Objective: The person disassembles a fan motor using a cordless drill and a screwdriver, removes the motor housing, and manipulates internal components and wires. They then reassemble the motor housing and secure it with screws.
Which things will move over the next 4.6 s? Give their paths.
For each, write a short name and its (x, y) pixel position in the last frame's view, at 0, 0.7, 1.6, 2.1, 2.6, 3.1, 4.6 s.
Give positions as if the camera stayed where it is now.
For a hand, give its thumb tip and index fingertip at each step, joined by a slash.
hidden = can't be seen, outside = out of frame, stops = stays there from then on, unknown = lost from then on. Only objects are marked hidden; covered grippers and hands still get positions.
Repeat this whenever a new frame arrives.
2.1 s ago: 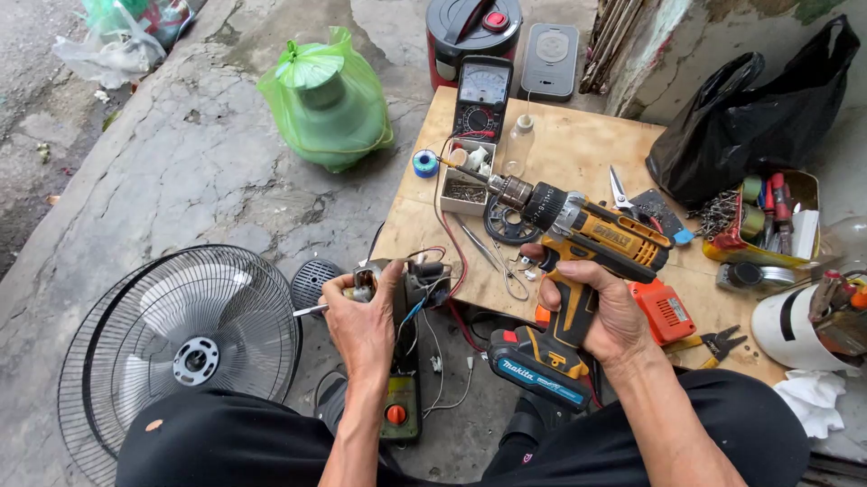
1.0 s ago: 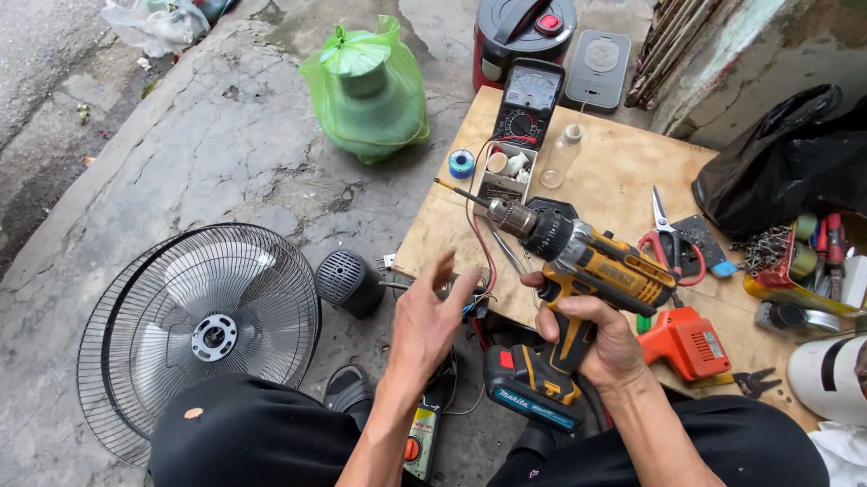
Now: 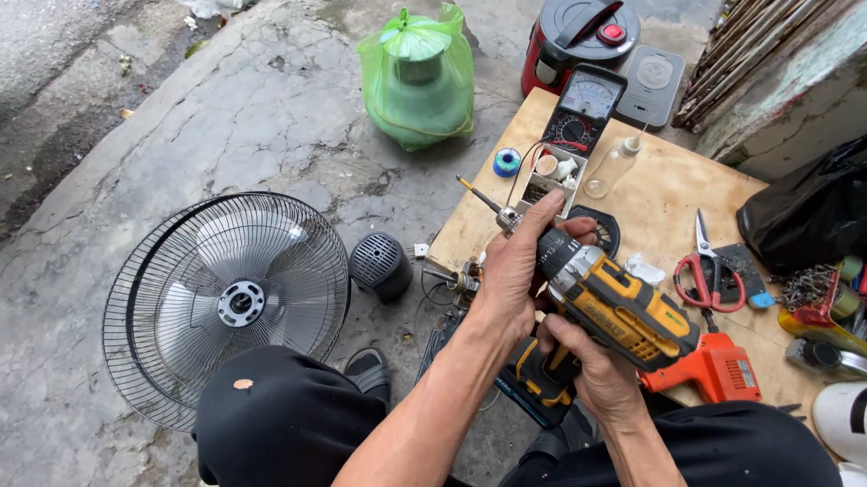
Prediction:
yellow and black cordless drill: (591, 303) (585, 300) (588, 305) (583, 319) (579, 326) (573, 332) (624, 312)
left hand: (560, 193)/(586, 222) (551, 201)/(574, 225) (560, 192)/(569, 212) (577, 212)/(559, 233) (571, 219)/(556, 238) (572, 218)/(556, 242) (507, 186)/(523, 187)
right hand: (551, 315)/(550, 316) (559, 303)/(545, 309) (545, 315)/(541, 301) (553, 359)/(550, 356) (565, 325)/(560, 308) (554, 315)/(553, 293) (591, 333)/(581, 302)

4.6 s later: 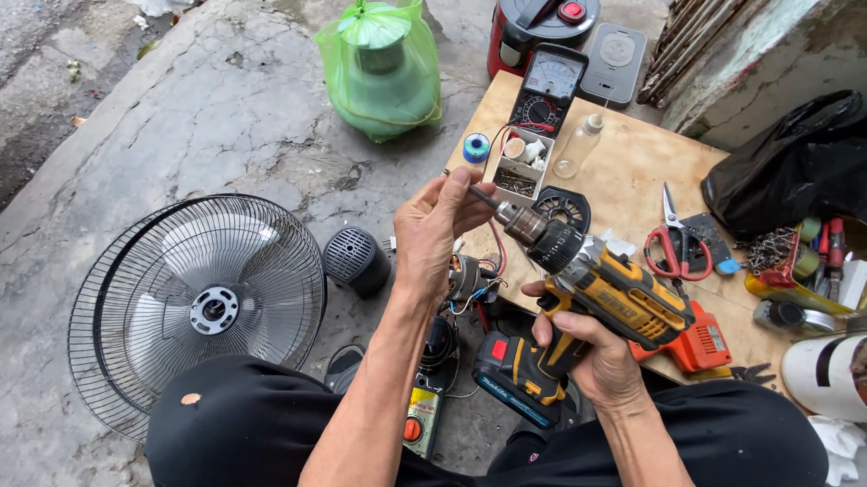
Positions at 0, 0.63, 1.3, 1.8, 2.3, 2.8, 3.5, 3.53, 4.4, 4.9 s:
yellow and black cordless drill: (585, 291) (578, 290) (707, 145) (664, 145) (657, 161) (640, 176) stops
fan motor on black stand with control dial: (444, 325) (444, 325) (444, 325) (473, 241) (444, 261) (422, 303) stops
left hand: (465, 172)/(483, 172) (509, 214)/(520, 195) (372, 250)/(371, 245) (403, 235)/(419, 239) (401, 247)/(414, 247) (403, 264)/(396, 248) (406, 256)/(401, 254) stops
right hand: (559, 314)/(548, 284) (551, 316)/(545, 279) (684, 140)/(685, 139) (658, 141)/(644, 141) (663, 164)/(678, 168) (489, 266)/(490, 241) (444, 299)/(464, 249) stops

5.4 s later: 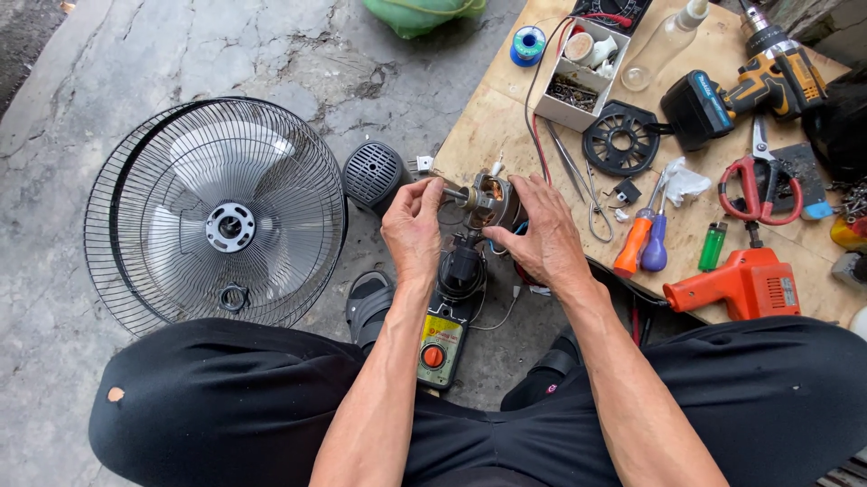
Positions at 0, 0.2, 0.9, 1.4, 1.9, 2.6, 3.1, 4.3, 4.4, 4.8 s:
left hand: (439, 182)/(435, 178) (439, 181)/(434, 177) (446, 175)/(434, 187) (448, 196)/(418, 154) (439, 167)/(424, 189) (449, 205)/(428, 171) (413, 172)/(427, 193) (453, 190)/(441, 172) (450, 188)/(446, 176) (462, 191)/(457, 191)
right hand: (483, 235)/(509, 178) (483, 235)/(509, 178) (484, 235)/(510, 178) (484, 235)/(512, 179) (484, 235)/(512, 179) (485, 234)/(511, 178) (485, 235)/(511, 178) (483, 236)/(510, 177) (483, 235)/(511, 177) (531, 252)/(563, 222)

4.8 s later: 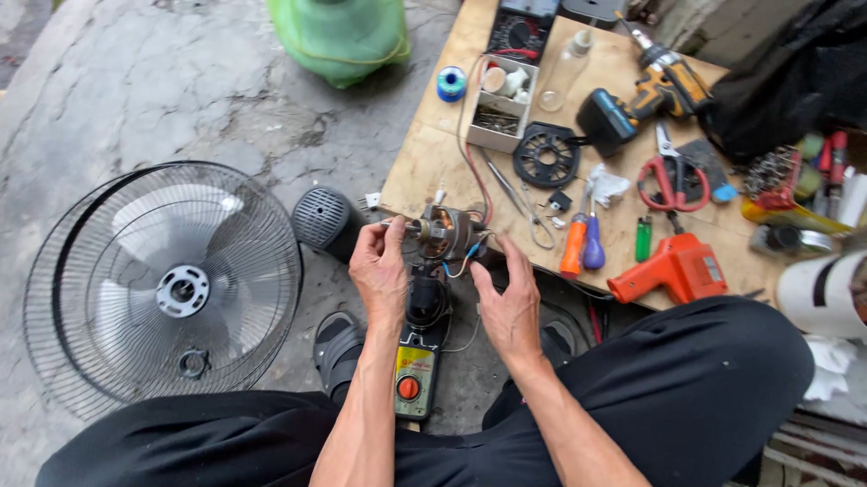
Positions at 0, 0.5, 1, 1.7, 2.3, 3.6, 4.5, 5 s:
fan motor on black stand with control dial: (431, 277) (443, 269) (454, 239) (450, 233) (437, 227) (422, 247) (433, 268) (434, 264)
black slotted motor cover plate: (547, 156) (547, 156) (547, 156) (547, 156) (552, 151) (456, 190) (456, 202) (453, 204)
left hand: (400, 222)/(397, 223) (435, 221)/(425, 223) (468, 196)/(460, 195) (467, 232)/(428, 189) (460, 226)/(420, 185) (469, 257)/(450, 229) (432, 206)/(420, 198) (432, 203)/(428, 190)
right hand: (472, 268)/(496, 237) (423, 313)/(450, 279) (436, 288)/(455, 270) (477, 257)/(488, 257) (542, 189)/(556, 170) (421, 182)/(461, 204) (486, 201)/(491, 201) (483, 213)/(486, 213)

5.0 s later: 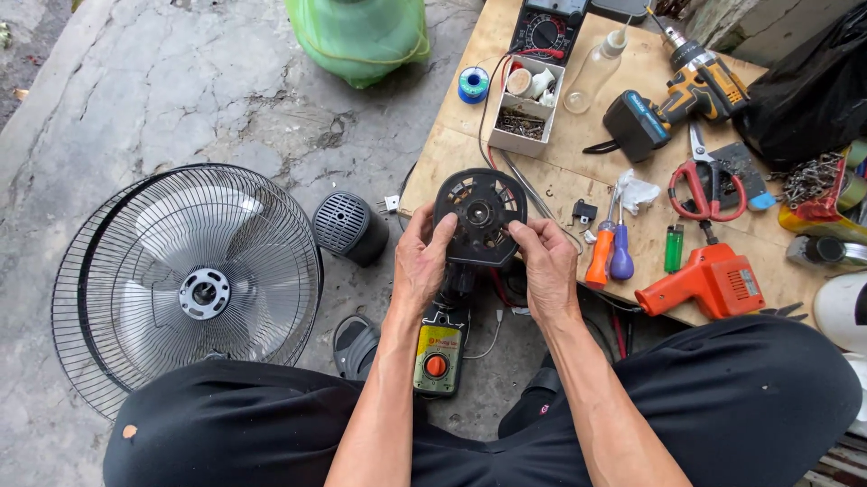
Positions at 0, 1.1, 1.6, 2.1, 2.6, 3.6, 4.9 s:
orange-handled screwdriver: (603, 243) (603, 243) (603, 243) (603, 243) (605, 245) (640, 242) (640, 242)
purple-handled screwdriver: (620, 245) (620, 245) (620, 245) (620, 245) (626, 230) (657, 240) (657, 240)
left hand: (457, 215)/(452, 201) (452, 211)/(443, 193) (453, 211)/(442, 190) (454, 213)/(442, 191) (449, 215)/(424, 197) (400, 244)/(377, 226) (529, 270)/(528, 257)
right hand: (509, 225)/(512, 224) (508, 223)/(511, 224) (506, 220)/(513, 218) (505, 221)/(512, 218) (613, 243)/(621, 239) (581, 226)/(582, 223) (538, 270)/(538, 260)

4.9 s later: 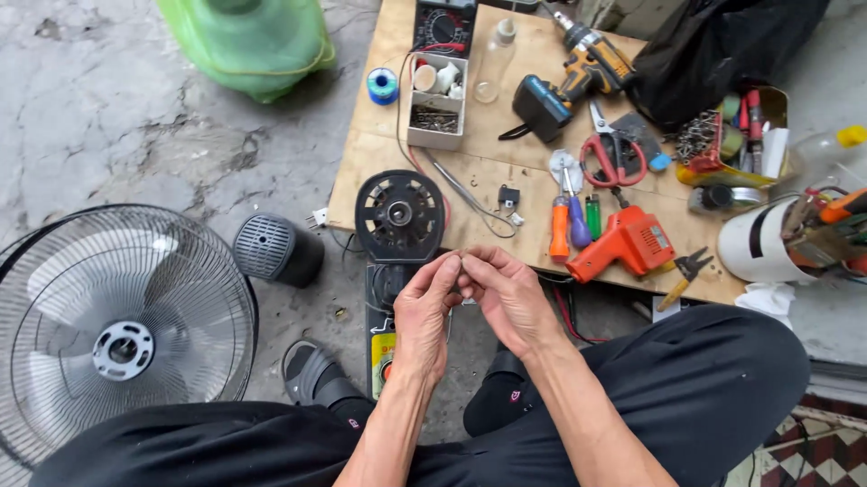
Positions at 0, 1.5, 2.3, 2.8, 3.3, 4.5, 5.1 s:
orange-handled screwdriver: (559, 219) (595, 269) (567, 290) (517, 283) (474, 252) (414, 237) (409, 239)
small metal screw: (459, 257) (462, 250) (459, 256) (441, 232) (419, 219) hidden hidden
left hand: (456, 262)/(455, 249) (454, 252)/(464, 248) (448, 254)/(457, 255) (435, 243)/(442, 233) (428, 239)/(427, 217) (432, 248)/(442, 228) (419, 215)/(439, 204)
right hand: (466, 261)/(465, 250) (616, 280)/(622, 262) (593, 306)/(596, 290) (538, 307)/(535, 291) (499, 271)/(482, 255) (409, 247)/(417, 228) (402, 257)/(398, 210)

